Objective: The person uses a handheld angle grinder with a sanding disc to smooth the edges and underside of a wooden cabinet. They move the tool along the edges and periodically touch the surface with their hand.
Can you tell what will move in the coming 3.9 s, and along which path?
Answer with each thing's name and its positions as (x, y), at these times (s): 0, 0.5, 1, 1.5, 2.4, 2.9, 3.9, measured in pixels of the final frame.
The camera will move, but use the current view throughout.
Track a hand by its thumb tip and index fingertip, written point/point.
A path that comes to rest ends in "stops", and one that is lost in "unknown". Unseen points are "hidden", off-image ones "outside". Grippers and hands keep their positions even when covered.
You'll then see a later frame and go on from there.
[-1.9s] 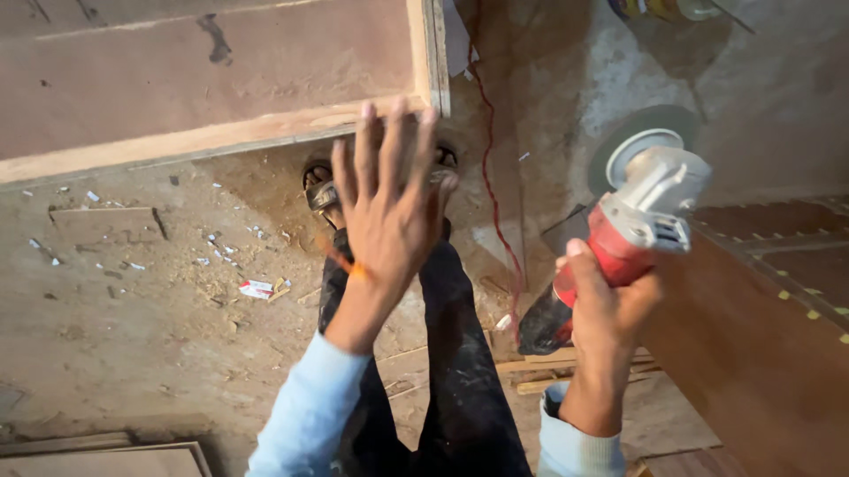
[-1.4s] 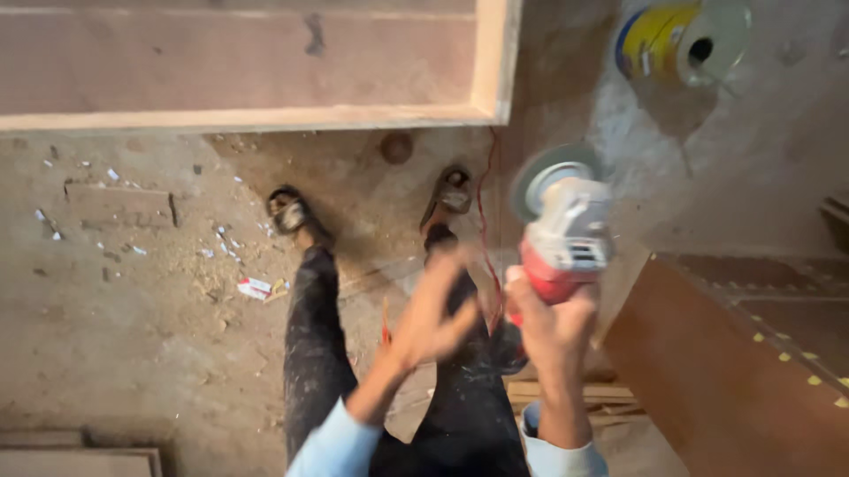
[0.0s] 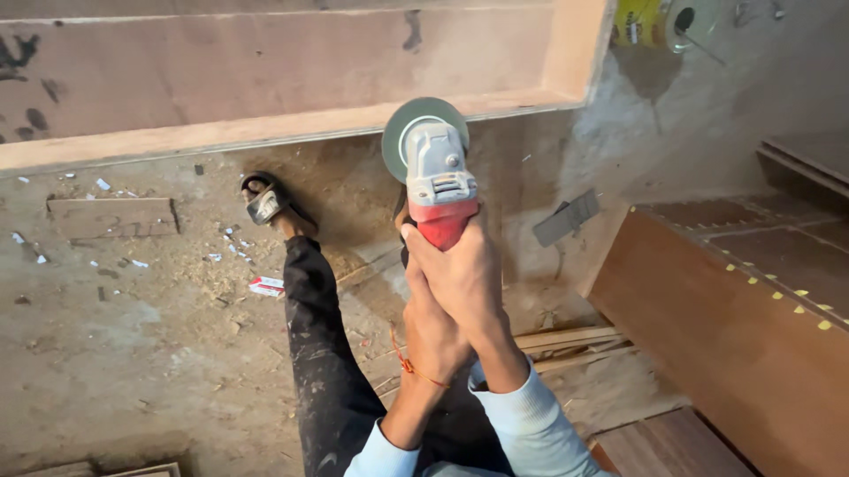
red angle grinder with sanding disc: (443, 216) (549, 205) (410, 285) (142, 353) (95, 338) (131, 323) (392, 258)
left hand: (487, 294)/(411, 240) (574, 285)/(511, 229) (436, 356)/(382, 305) (208, 396)/(181, 369) (165, 395)/(116, 364) (193, 391)/(128, 349) (435, 336)/(361, 284)
right hand: (407, 229)/(443, 219) (515, 214)/(535, 216) (368, 305)/(406, 282) (79, 405)/(137, 352) (39, 379)/(98, 335) (81, 356)/(143, 333) (348, 276)/(392, 270)

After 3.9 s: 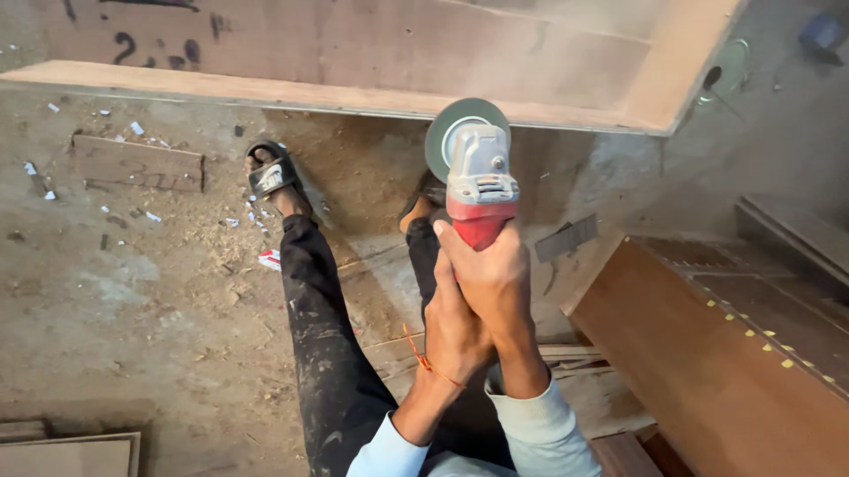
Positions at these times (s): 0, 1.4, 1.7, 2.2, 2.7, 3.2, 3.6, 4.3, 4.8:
red angle grinder with sanding disc: (482, 216) (575, 350) (571, 356) (567, 354) (564, 344) (572, 357) (484, 317) (550, 277) (585, 258)
left hand: (509, 298)/(443, 237) (490, 336)/(512, 316) (492, 327)/(485, 317) (484, 317)/(481, 312) (484, 309)/(476, 308) (475, 363)/(480, 346) (493, 365)/(447, 327) (564, 338)/(512, 290) (593, 323)/(547, 276)
right hand: (440, 225)/(475, 229) (581, 351)/(576, 333) (575, 360)/(576, 339) (563, 361)/(570, 342) (562, 352)/(567, 335) (563, 359)/(569, 347) (460, 332)/(468, 326) (525, 289)/(536, 286) (559, 263)/(568, 268)

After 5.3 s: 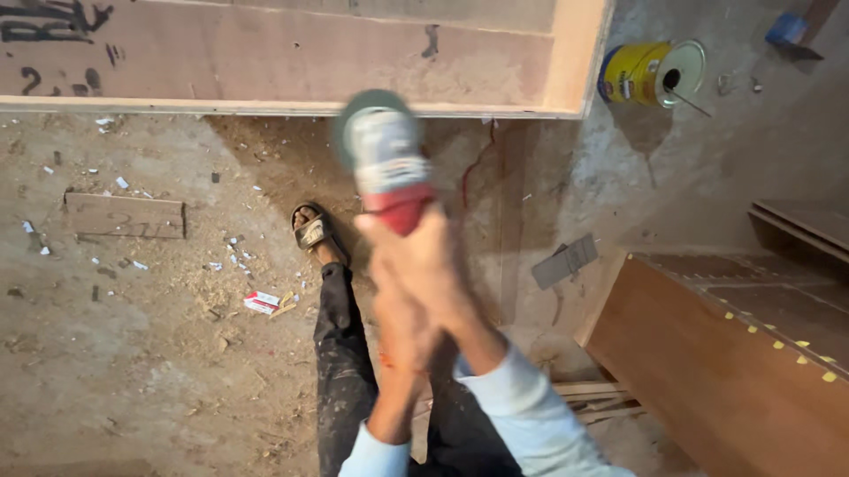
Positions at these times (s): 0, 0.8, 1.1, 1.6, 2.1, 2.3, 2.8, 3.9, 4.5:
red angle grinder with sanding disc: (399, 203) (483, 169) (527, 161) (513, 167) (326, 165) (375, 164) (492, 174) (559, 279) (568, 287)
left hand: (452, 276)/(394, 239) (523, 238)/(460, 203) (555, 231)/(495, 198) (530, 238)/(474, 200) (398, 239)/(358, 213) (429, 237)/(386, 207) (530, 247)/(467, 213) (458, 168)/(500, 173) (487, 257)/(493, 234)
right hand: (371, 222)/(401, 216) (452, 173)/(482, 173) (499, 163)/(524, 168) (476, 171)/(496, 179) (298, 184)/(349, 164) (340, 178)/(390, 167) (462, 180)/(492, 184) (563, 283)/(563, 264) (566, 288)/(572, 271)

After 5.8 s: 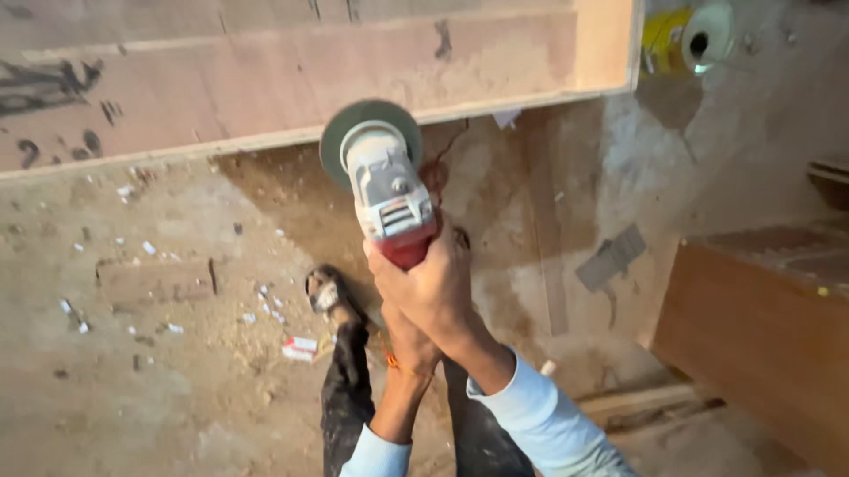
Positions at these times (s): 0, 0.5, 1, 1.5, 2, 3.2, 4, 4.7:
red angle grinder with sanding disc: (405, 238) (492, 196) (620, 174) (435, 183) (540, 166) (561, 272) (544, 250) (548, 260)
left hand: (450, 289)/(409, 256) (531, 261)/(467, 214) (614, 246)/(561, 188) (504, 250)/(440, 215) (581, 246)/(510, 196) (473, 172)/(498, 160) (315, 147)/(263, 105) (291, 120)/(225, 90)
right hand: (370, 248)/(412, 210) (464, 200)/(495, 192) (585, 166)/(603, 161) (421, 189)/(456, 164) (510, 168)/(540, 164) (565, 270)/(565, 255) (542, 250)/(557, 232) (547, 255)/(557, 244)

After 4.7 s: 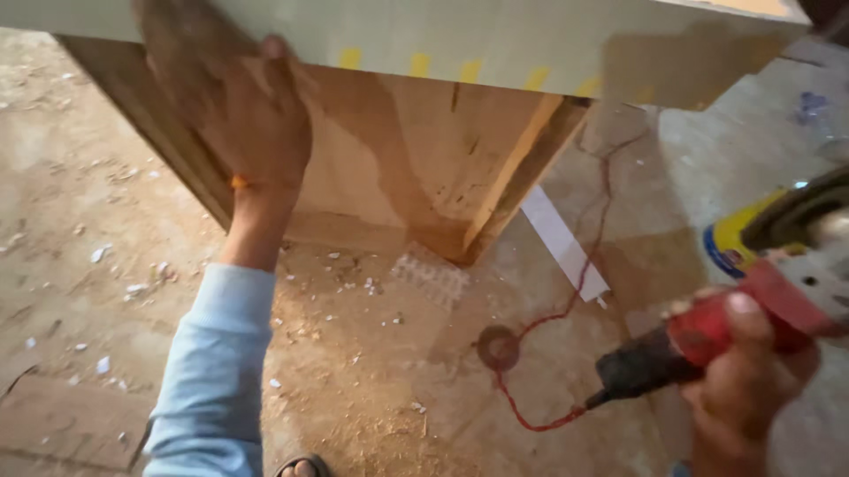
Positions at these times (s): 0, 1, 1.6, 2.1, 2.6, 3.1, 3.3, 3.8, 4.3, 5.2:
red angle grinder with sanding disc: (736, 318) (682, 345) (630, 316) (241, 313) (173, 288) (187, 289) (174, 285) (160, 282) (183, 279) (151, 272)
left hand: (295, 67)/(224, 13) (553, 412)/(552, 419) (596, 423)/(561, 340) (283, 356)/(217, 348) (203, 332)/(170, 332) (197, 335)/(173, 326) (193, 332)/(167, 328) (179, 333)/(154, 329) (187, 319)/(169, 319) (148, 298)/(140, 304)
right hand: (728, 301)/(738, 285) (670, 338)/(691, 304) (604, 311)/(627, 281) (202, 332)/(238, 302) (133, 315)/(174, 287) (159, 312)/(194, 298) (143, 310)/(177, 292) (123, 306)/(159, 294) (152, 302)/(191, 289) (116, 292)/(165, 281)

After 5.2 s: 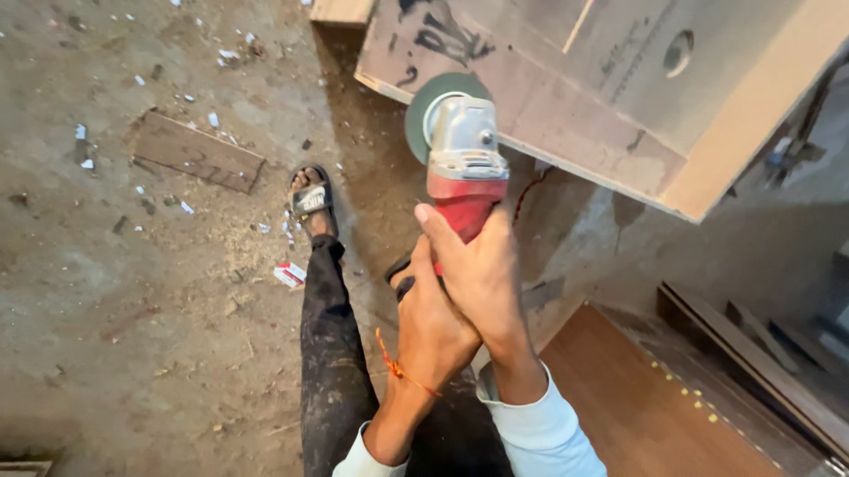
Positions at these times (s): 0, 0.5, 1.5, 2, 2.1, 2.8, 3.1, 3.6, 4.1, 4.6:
red angle grinder with sanding disc: (466, 196) (558, 222) (691, 260) (737, 298) (730, 296) (444, 184) (470, 182) (466, 166) (511, 186) (556, 203)
left hand: (492, 283)/(430, 224) (577, 307)/(515, 244) (695, 326)/(653, 272) (699, 348)/(690, 295) (691, 353)/(676, 297) (481, 277)/(411, 225) (485, 273)/(431, 217) (491, 264)/(426, 205) (527, 276)/(472, 217) (573, 286)/(520, 230)
right hand: (426, 211)/(463, 202) (523, 228)/(549, 225) (676, 258)/(678, 265) (718, 293)/(714, 292) (705, 294)/(704, 292) (409, 212)/(454, 192) (430, 200)/(460, 193) (428, 185)/(474, 176) (475, 198)/(514, 195) (529, 213)/(548, 218)

